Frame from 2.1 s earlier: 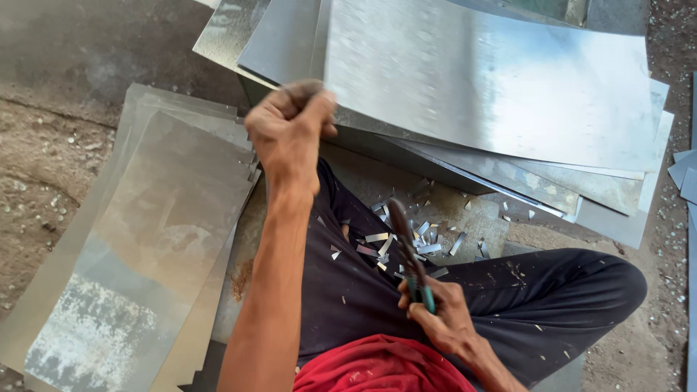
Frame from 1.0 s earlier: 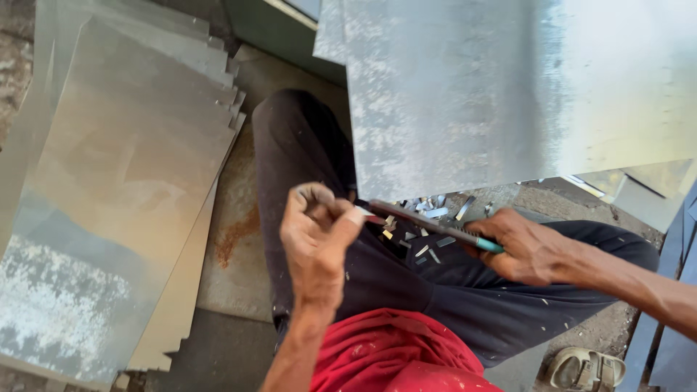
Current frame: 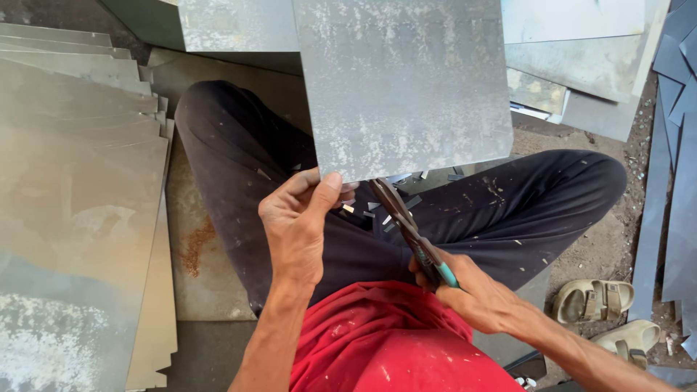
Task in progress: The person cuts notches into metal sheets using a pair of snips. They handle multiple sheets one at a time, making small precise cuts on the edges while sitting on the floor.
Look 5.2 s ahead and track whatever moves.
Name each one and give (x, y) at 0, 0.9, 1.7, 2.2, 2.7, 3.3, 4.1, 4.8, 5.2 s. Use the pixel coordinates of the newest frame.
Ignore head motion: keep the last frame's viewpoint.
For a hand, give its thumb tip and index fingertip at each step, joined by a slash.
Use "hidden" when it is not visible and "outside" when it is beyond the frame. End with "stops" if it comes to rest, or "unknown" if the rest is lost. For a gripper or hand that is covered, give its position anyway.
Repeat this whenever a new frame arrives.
tin snips with teal handles: (414, 234) (461, 252) (471, 247) (431, 263) (402, 243) (421, 259) (492, 247) (480, 271) (457, 257)
metal sheet with white mottled end: (401, 60) (376, 52) (347, 83) (329, 57) (321, 73) (312, 54) (420, 62) (361, 24) (340, 29)
left hand: (336, 176)/(341, 169) (364, 138)/(376, 186) (470, 176)/(468, 170) (367, 210)/(352, 170) (362, 210)/(349, 178) (340, 193)/(331, 189) (512, 188)/(507, 184) (492, 197)/(478, 189) (407, 147)/(419, 136)
right hand: (444, 294)/(422, 273) (487, 308)/(470, 293) (467, 304)/(457, 297) (457, 324)/(424, 295) (440, 299)/(413, 277) (449, 304)/(447, 297) (477, 302)/(465, 265) (478, 323)/(474, 314) (455, 307)/(450, 303)

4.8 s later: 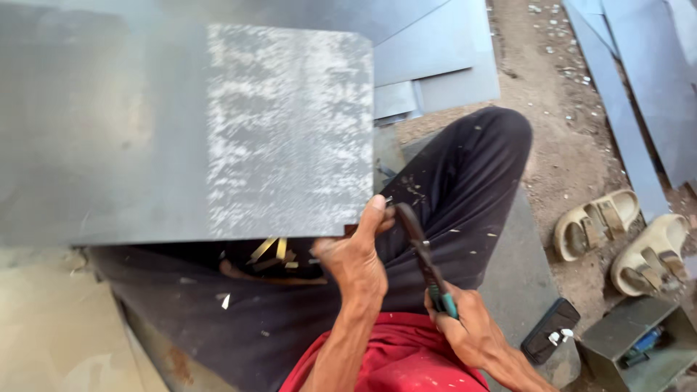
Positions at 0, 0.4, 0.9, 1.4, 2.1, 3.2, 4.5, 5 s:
tin snips with teal handles: (425, 261) (400, 257) (354, 271) (304, 279) (346, 272) (395, 272) (403, 252) (354, 275)
metal sheet with white mottled end: (147, 131) (107, 163) (243, 101) (209, 136) (198, 150) (222, 162) (174, 171) (155, 175)
left hand: (378, 204)/(365, 201) (246, 220)/(266, 194) (189, 272)/(193, 262) (193, 278)/(187, 252) (177, 257)/(221, 282) (346, 228)/(343, 219) (284, 259)/(278, 257) (206, 311)/(181, 284)
right hand: (440, 315)/(434, 306) (416, 307)/(412, 304) (387, 326)/(367, 312) (341, 334)/(324, 316) (380, 325)/(368, 310) (402, 332)/(378, 294) (427, 291)/(420, 287) (403, 316)/(375, 296)

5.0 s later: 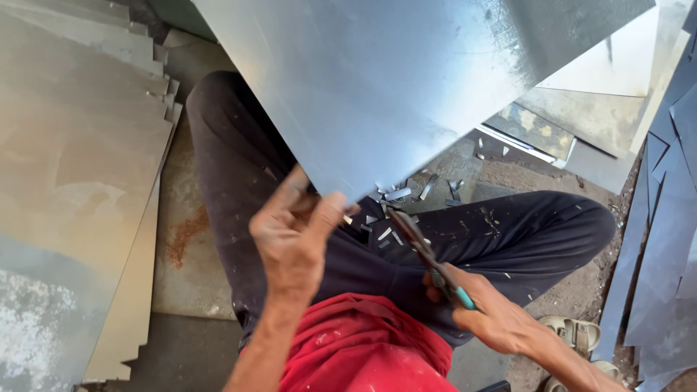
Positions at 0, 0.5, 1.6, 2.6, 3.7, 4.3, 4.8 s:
tin snips with teal handles: (429, 259) (390, 238) (421, 241) (441, 267) (475, 266) (463, 269) (404, 269)
metal sheet with white mottled end: (408, 60) (418, 68) (397, 84) (423, 45) (375, 47) (369, 60) (434, 93)
left hand: (342, 201)/(328, 163) (324, 202)/(305, 162) (400, 196)/(381, 156) (380, 201)/(385, 178) (486, 214)/(484, 207) (475, 207)/(470, 192) (369, 212)/(369, 199)
right hand: (461, 318)/(435, 287) (421, 291)/(390, 264) (433, 297)/(420, 277) (438, 320)/(425, 312) (457, 314)/(449, 310) (451, 323)/(447, 312) (434, 337)/(406, 305)

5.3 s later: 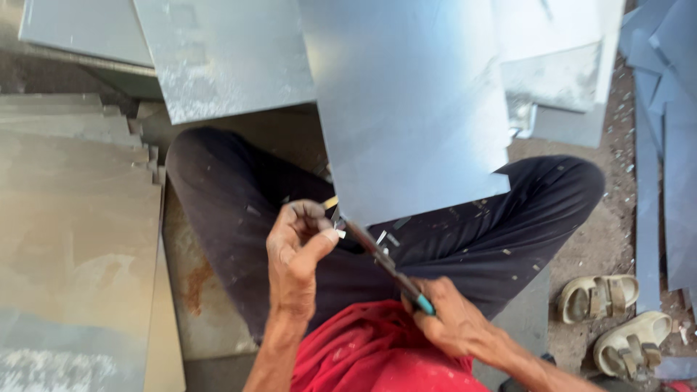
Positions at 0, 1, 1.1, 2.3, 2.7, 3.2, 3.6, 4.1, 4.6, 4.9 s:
tin snips with teal handles: (388, 267) (245, 290) (245, 283) (364, 264) (375, 265) (468, 271) (464, 264) (451, 273) (497, 271) (488, 270)
metal sheet with white mottled end: (405, 82) (86, 267) (93, 283) (79, 253) stops
metal sheet with rows of square marks: (234, 54) (234, 54) (234, 54) (387, 76) (372, 72) (353, 88) (349, 95) (328, 76) (381, 75) (398, 74)
left hand: (334, 226)/(325, 205) outside (6, 352)/outside (303, 224)/(299, 211) (257, 168)/(279, 215) (448, 203)/(446, 199) (448, 206)/(450, 203) (454, 198)/(435, 196) (430, 204)/(422, 188) (494, 213)/(489, 205)
right hand: (424, 313)/(418, 309) (291, 323)/(284, 323) (292, 320)/(285, 320) (389, 320)/(375, 304) (404, 309)/(403, 300) (466, 336)/(437, 290) (464, 323)/(447, 296) (467, 315)/(467, 306) (489, 336)/(472, 314) (478, 328)/(466, 308)

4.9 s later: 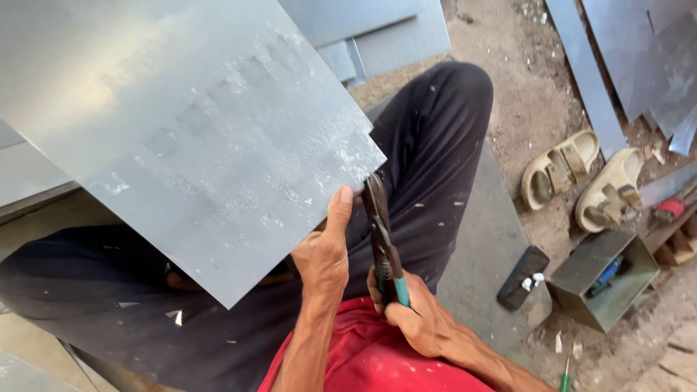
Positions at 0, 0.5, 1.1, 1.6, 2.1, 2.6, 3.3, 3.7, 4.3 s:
tin snips with teal handles: (383, 245) (382, 251) (273, 309) (308, 279) (345, 284) (306, 296) (350, 272) (330, 266) (275, 258)
metal sheet with rows of square marks: (174, 98) (169, 123) (61, 194) (98, 176) (112, 147) (186, 137) (207, 61) (139, 104) (91, 144)
left hand: (347, 195)/(342, 186) (334, 198)/(329, 193) (169, 336)/(128, 310) (227, 303)/(207, 277) (108, 304)/(105, 291) (216, 300)/(194, 294) (302, 191)/(283, 162) (131, 280)/(133, 267) (170, 325)/(157, 326)
right hand: (390, 312)/(377, 294) (390, 321)/(380, 311) (319, 344)/(299, 330) (353, 311)/(350, 300) (385, 334)/(358, 307) (351, 341)/(335, 326) (374, 309)/(373, 304) (370, 301)/(366, 297) (320, 269)/(298, 259)

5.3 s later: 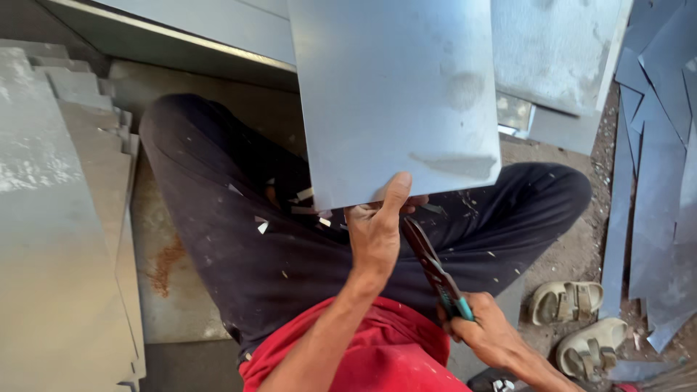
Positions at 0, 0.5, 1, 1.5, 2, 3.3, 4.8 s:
tin snips with teal handles: (438, 272) (423, 267) (412, 263) (413, 264) (465, 266) (387, 257) (412, 275)
metal sheet with rows of square marks: (394, 76) (434, 80) (437, 91) (442, 85) (394, 83) (327, 80) (308, 60)
left hand: (404, 180)/(410, 187) (389, 203)/(392, 192) (391, 199)/(390, 192) (378, 103)/(374, 144) (470, 194)/(467, 187) (334, 218)/(332, 216) (325, 209)/(321, 192)
right hand: (459, 327)/(449, 325) (430, 331)/(415, 312) (415, 319)/(409, 305) (421, 316)/(420, 310) (456, 325)/(443, 303) (415, 315)/(378, 272) (428, 323)/(429, 316)

